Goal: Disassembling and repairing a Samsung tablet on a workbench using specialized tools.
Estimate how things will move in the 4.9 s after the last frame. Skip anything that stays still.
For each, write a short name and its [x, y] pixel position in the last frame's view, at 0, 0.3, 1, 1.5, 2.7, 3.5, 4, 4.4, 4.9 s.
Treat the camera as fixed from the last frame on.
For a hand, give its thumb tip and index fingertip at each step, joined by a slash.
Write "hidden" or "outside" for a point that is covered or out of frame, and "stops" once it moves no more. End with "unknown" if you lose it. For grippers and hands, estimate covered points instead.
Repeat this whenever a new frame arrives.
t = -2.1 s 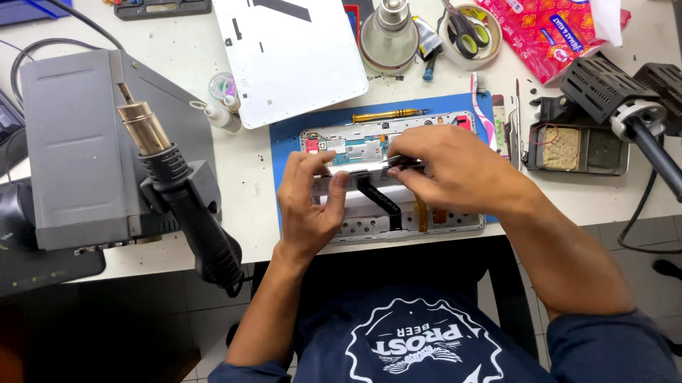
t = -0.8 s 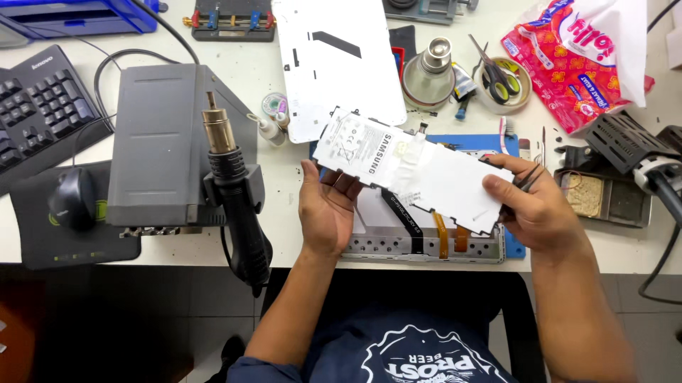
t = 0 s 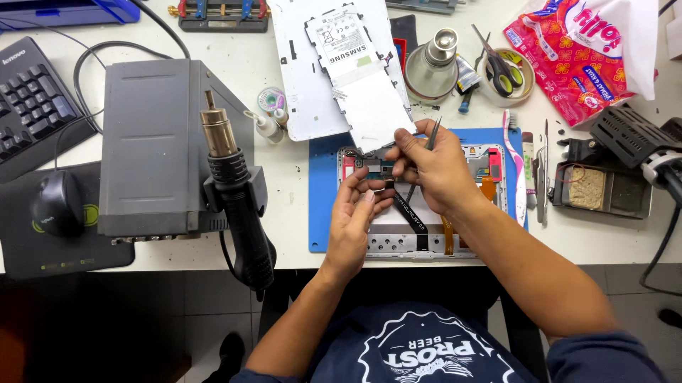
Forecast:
dark metal tweezers: [425, 154] [426, 161] [436, 166] [468, 152] [538, 169] stops
left hand: [368, 194]/[366, 170] [372, 196]/[369, 171] [405, 195]/[405, 173] [426, 206]/[428, 179] [482, 243]/[485, 220] [482, 245]/[482, 220] [469, 235]/[468, 213] [453, 229]/[450, 208] [445, 229]/[442, 207]
right hand: [397, 128]/[400, 132] [400, 138]/[395, 132] [412, 173]/[419, 131] [447, 177]/[463, 136] [511, 187]/[523, 176] [490, 171]/[493, 177] [440, 154]/[442, 159] [422, 158]/[427, 165] [418, 159]/[426, 161]

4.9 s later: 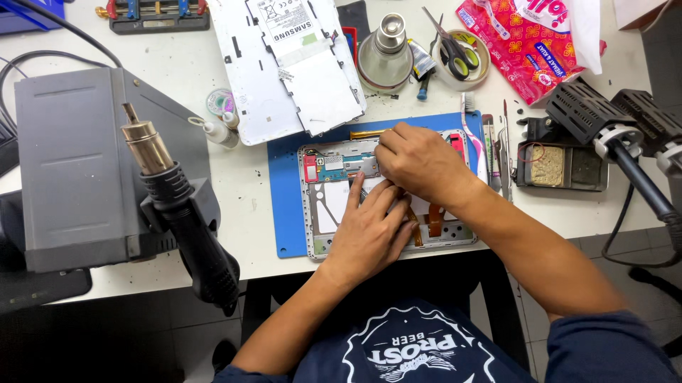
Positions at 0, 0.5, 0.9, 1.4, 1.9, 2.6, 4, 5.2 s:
left hand: [415, 222]/[410, 200] [415, 222]/[410, 200] [416, 222]/[410, 201] [417, 224]/[409, 202] [416, 223]/[408, 204] [417, 224]/[410, 201] [415, 222]/[410, 199] [398, 219]/[390, 196]
right hand: [383, 153]/[391, 154] [376, 150]/[388, 153] [379, 154]/[387, 154] [382, 157]/[382, 156] [382, 160]/[382, 159] [401, 154]/[391, 148] [420, 141]/[416, 139] [363, 154]/[376, 156]

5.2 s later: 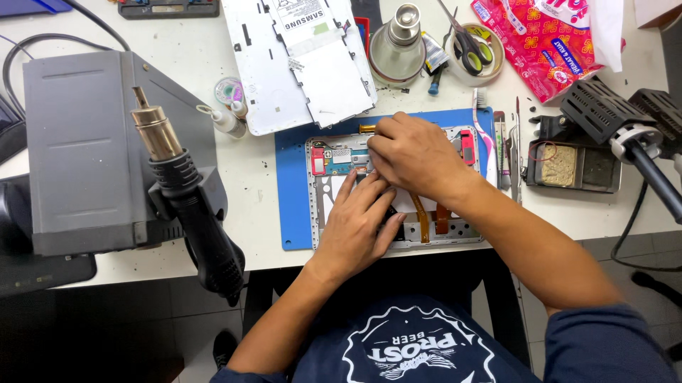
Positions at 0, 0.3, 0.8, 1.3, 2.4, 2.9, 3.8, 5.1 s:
dark metal tweezers: [510, 152] [510, 152] [510, 152] [510, 152] [510, 152] [510, 152] [501, 146] [416, 146]
left hand: [406, 215]/[399, 191] [400, 230]/[391, 197] [405, 236]/[390, 203] [404, 236]/[386, 213] [433, 216]/[420, 177] [430, 223]/[420, 180] [427, 221]/[418, 180] [417, 222]/[410, 186]
right hand: [372, 148]/[386, 150] [337, 166]/[339, 160] [331, 165]/[335, 163] [331, 169]/[334, 164] [463, 146]/[455, 140] [448, 166]/[451, 148] [497, 155]/[504, 125] [408, 147]/[408, 143]

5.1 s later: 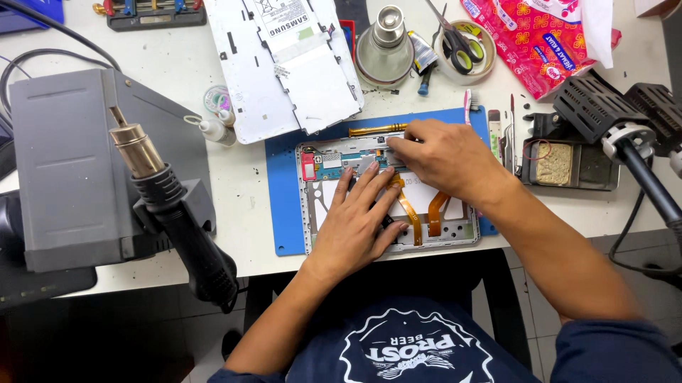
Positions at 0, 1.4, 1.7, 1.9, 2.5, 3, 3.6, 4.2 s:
right hand: [397, 149]/[397, 145] [398, 153]/[395, 149] [398, 151]/[396, 150] [397, 151]/[396, 150] [406, 148]/[404, 146] [407, 154]/[409, 152] stops

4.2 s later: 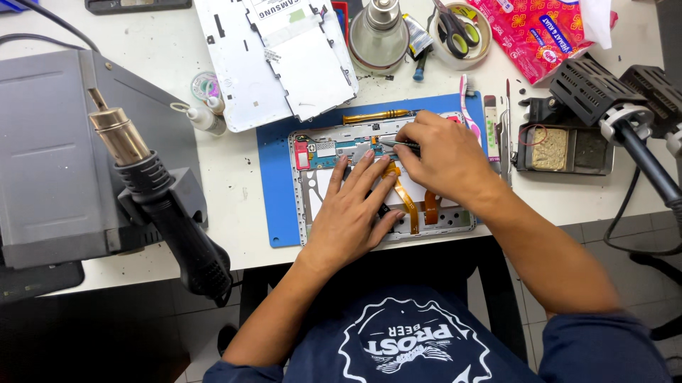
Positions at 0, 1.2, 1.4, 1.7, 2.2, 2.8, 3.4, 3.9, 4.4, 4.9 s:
dark metal tweezers: [405, 146] [403, 145] [401, 145] [376, 147] [330, 137] [313, 147] [321, 165] [325, 159] stops
left hand: [403, 213]/[396, 176] [381, 201]/[376, 178] [344, 181]/[322, 158] [347, 182]/[312, 157] [353, 196]/[323, 166] [307, 191]/[289, 162] [321, 192]/[304, 174] stops
right hand: [403, 145]/[401, 140] [394, 146]/[395, 137] [389, 146]/[391, 137] [368, 149]/[364, 139] [342, 139]/[340, 134] [322, 148]/[319, 145] [328, 166]/[328, 163] [330, 154]/[336, 153] [335, 150]/[340, 152] [329, 148]/[331, 150]

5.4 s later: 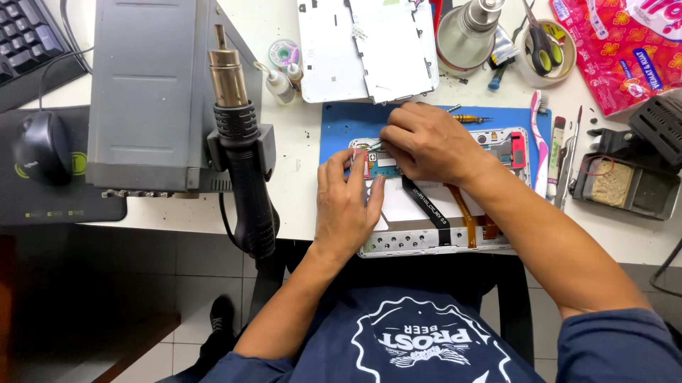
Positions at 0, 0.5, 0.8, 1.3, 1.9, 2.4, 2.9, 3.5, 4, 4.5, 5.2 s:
dark metal tweezers: [378, 148] [379, 146] [426, 136] [466, 130] [461, 132] [472, 135] [434, 172] [492, 146] [530, 132] [527, 139] [514, 142]
left hand: [382, 177]/[364, 153] [369, 170]/[361, 152] [376, 158]/[371, 154] [370, 153]/[362, 150] [352, 155]/[353, 131] [360, 150]/[365, 127] [373, 162]/[371, 151] [416, 175]/[403, 151] [417, 179]/[382, 130] [409, 166]/[376, 128] [485, 221]/[479, 175]
right hand: [385, 140]/[393, 141] [385, 137]/[388, 134] [415, 136]/[415, 130] [444, 130]/[445, 124] [443, 131]/[443, 124] [459, 134]/[455, 127] [438, 178]/[432, 166] [492, 154]/[496, 143] [527, 143]/[530, 147] [523, 141]/[525, 131] [520, 150]/[515, 140]

